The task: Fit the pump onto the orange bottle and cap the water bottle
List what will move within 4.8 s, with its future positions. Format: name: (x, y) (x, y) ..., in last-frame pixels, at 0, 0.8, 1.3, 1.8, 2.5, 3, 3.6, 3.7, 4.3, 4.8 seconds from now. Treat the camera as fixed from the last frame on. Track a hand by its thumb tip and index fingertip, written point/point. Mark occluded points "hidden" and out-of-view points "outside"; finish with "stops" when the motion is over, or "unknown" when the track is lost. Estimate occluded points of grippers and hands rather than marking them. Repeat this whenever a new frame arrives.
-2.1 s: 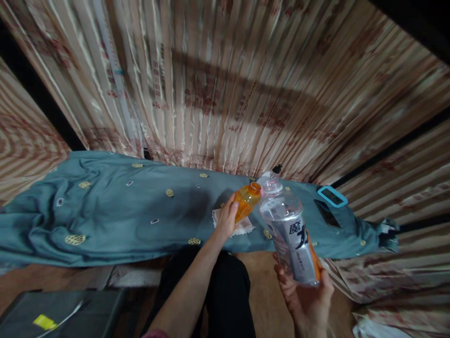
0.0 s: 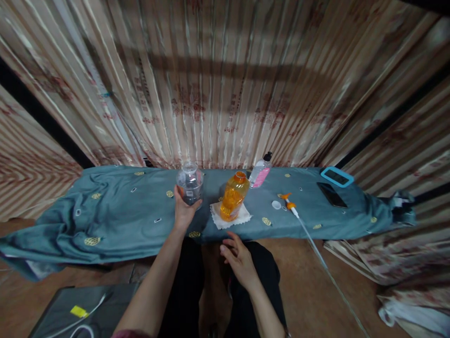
orange pump with tube: (291, 207) (291, 207) (291, 206) (372, 229) (349, 162) (292, 131) (239, 170) stops
left hand: (201, 200)/(180, 184) (241, 204)/(229, 187) (239, 203)/(233, 189) stops
right hand: (223, 247)/(226, 233) (270, 210)/(280, 203) (289, 209)/(294, 208) (363, 228)/(363, 231) (344, 164)/(335, 161) (281, 141)/(278, 141) (238, 182)/(244, 169) (239, 181)/(247, 166) (239, 175)/(237, 168) (238, 178)/(239, 170)

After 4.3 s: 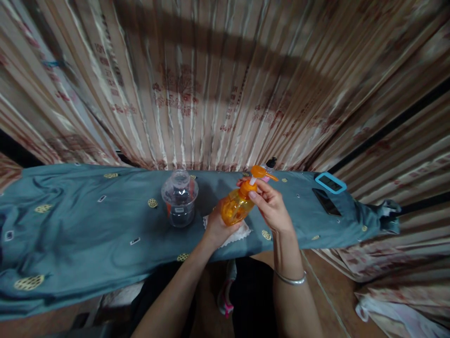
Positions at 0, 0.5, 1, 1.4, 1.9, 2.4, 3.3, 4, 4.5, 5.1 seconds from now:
right hand: (249, 192)/(245, 181) (245, 196)/(246, 183) (241, 197)/(253, 173) (241, 194)/(244, 185) (246, 197)/(241, 186) (245, 197)/(245, 176) (237, 190)/(250, 182) (244, 193)/(239, 184) (242, 196)/(241, 185) (236, 188)/(245, 184)

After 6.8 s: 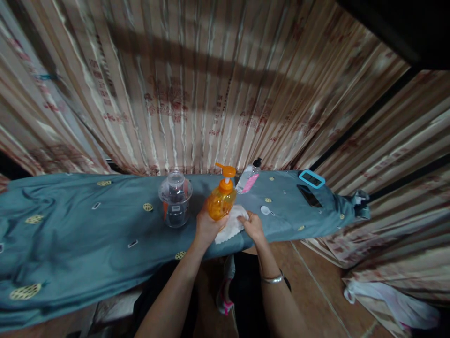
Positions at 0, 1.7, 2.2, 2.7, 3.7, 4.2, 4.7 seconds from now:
orange bottle: (221, 202) (225, 205) (224, 203) (227, 203) (231, 203) stops
orange pump with tube: (226, 185) (234, 189) (230, 186) (233, 184) (239, 184) stops
white tissue: (232, 223) (217, 181) (229, 223) (245, 198) (241, 216) (227, 178) (235, 193)
left hand: (227, 216)/(218, 202) (231, 219)/(223, 204) (231, 216)/(216, 194) (233, 223)/(219, 196) (234, 220)/(220, 197) (240, 221)/(224, 197) (239, 219)/(230, 197)
right hand: (236, 213)/(237, 214) (226, 174)/(223, 177) (235, 196)/(228, 196) (239, 199)/(231, 195) (236, 215)/(231, 216) (238, 174)/(232, 179) (232, 203)/(229, 205)

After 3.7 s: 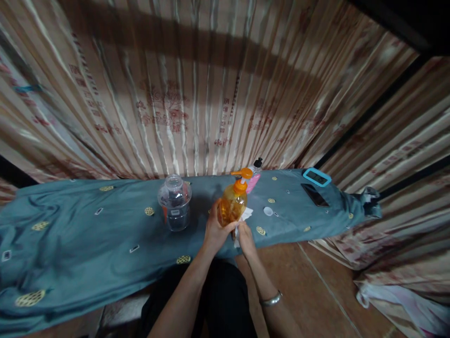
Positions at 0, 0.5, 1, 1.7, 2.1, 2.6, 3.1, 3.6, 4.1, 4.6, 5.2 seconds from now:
orange bottle: (232, 206) (233, 205) (235, 207) (223, 202) (243, 208) (268, 213) (265, 204) (259, 192) (258, 188) stops
orange pump with tube: (240, 186) (240, 186) (243, 188) (225, 184) (253, 191) (290, 191) (279, 182) (272, 171) stops
white tissue: (243, 219) (227, 180) (235, 194) (246, 214) (243, 214) (241, 214) (230, 207) (224, 208) (225, 210) (226, 213) (230, 223)
left hand: (235, 223)/(221, 200) (242, 224)/(225, 199) (241, 222)/(231, 199) (232, 217)/(220, 199) (249, 223)/(236, 198) (242, 215)/(242, 210) (225, 207)/(226, 205) (226, 212)/(227, 209) (231, 218)/(233, 215) (231, 219)/(233, 216) (227, 226)/(223, 217)
right hand: (238, 217)/(234, 218) (239, 176)/(233, 180) (234, 205)/(232, 206) (220, 230)/(233, 205) (233, 223)/(244, 208) (255, 222)/(266, 212) (261, 210)/(263, 202) (258, 198)/(254, 195) (258, 194)/(254, 192) (260, 199)/(260, 193) (256, 215)/(259, 209)

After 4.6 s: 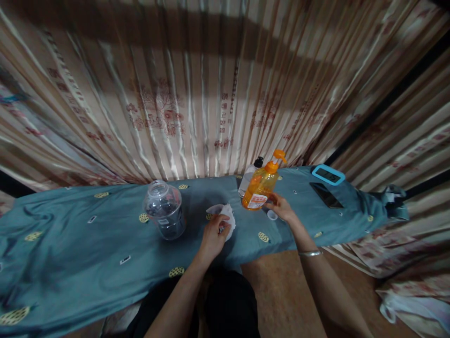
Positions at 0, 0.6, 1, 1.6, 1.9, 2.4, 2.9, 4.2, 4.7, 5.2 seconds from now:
clear plastic water bottle: (165, 210) (165, 210) (165, 210) (170, 207) (170, 208) (170, 206) (172, 207) (167, 206) (170, 206) (178, 213)
white bottle cap: (272, 215) (265, 222) (227, 225) (140, 193) (122, 199) hidden hidden (150, 190) (150, 190) (162, 184)
white tissue: (224, 219) (228, 229) (224, 233) (224, 233) (224, 233) (224, 233) (224, 233) (172, 192) (183, 197) (197, 230)
left hand: (229, 226)/(231, 222) (225, 233)/(221, 223) (195, 250)/(186, 233) (182, 214)/(155, 196) (181, 217)/(152, 200) (180, 215)/(155, 198) (182, 216)/(157, 198) (179, 216)/(156, 196) (182, 217)/(157, 195) (181, 217)/(161, 197)
right hand: (262, 201)/(262, 195) (258, 219)/(262, 212) (222, 221)/(226, 207) (163, 198)/(164, 181) (163, 199)/(155, 194) (149, 197)/(165, 188) (149, 201)/(168, 190) (172, 189)/(172, 187) (187, 186)/(179, 190) (191, 208)/(188, 211)

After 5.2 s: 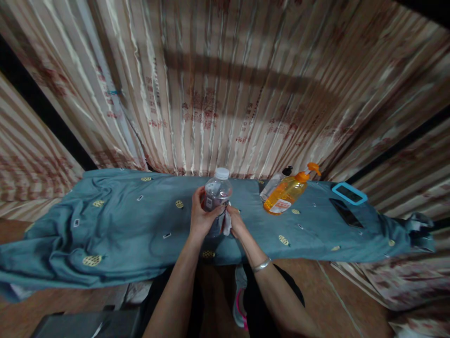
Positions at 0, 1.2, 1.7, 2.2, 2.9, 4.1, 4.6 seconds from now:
clear plastic water bottle: (217, 202) (229, 220) (228, 219) (220, 217) (171, 193) (174, 190) (172, 189)
white bottle cap: (222, 174) (228, 185) (230, 192) (215, 182) (169, 175) (172, 171) (170, 169)
white tissue: (228, 221) (245, 213) (244, 206) (240, 230) hidden (239, 225) (231, 239)
left hand: (222, 205)/(205, 186) (232, 215)/(219, 196) (237, 224)/(221, 200) (225, 218)/(212, 195) (187, 196)/(159, 181) stops
right hand: (224, 200)/(219, 203) (237, 193)/(230, 199) (247, 191)/(237, 189) (222, 208)/(217, 209) unknown

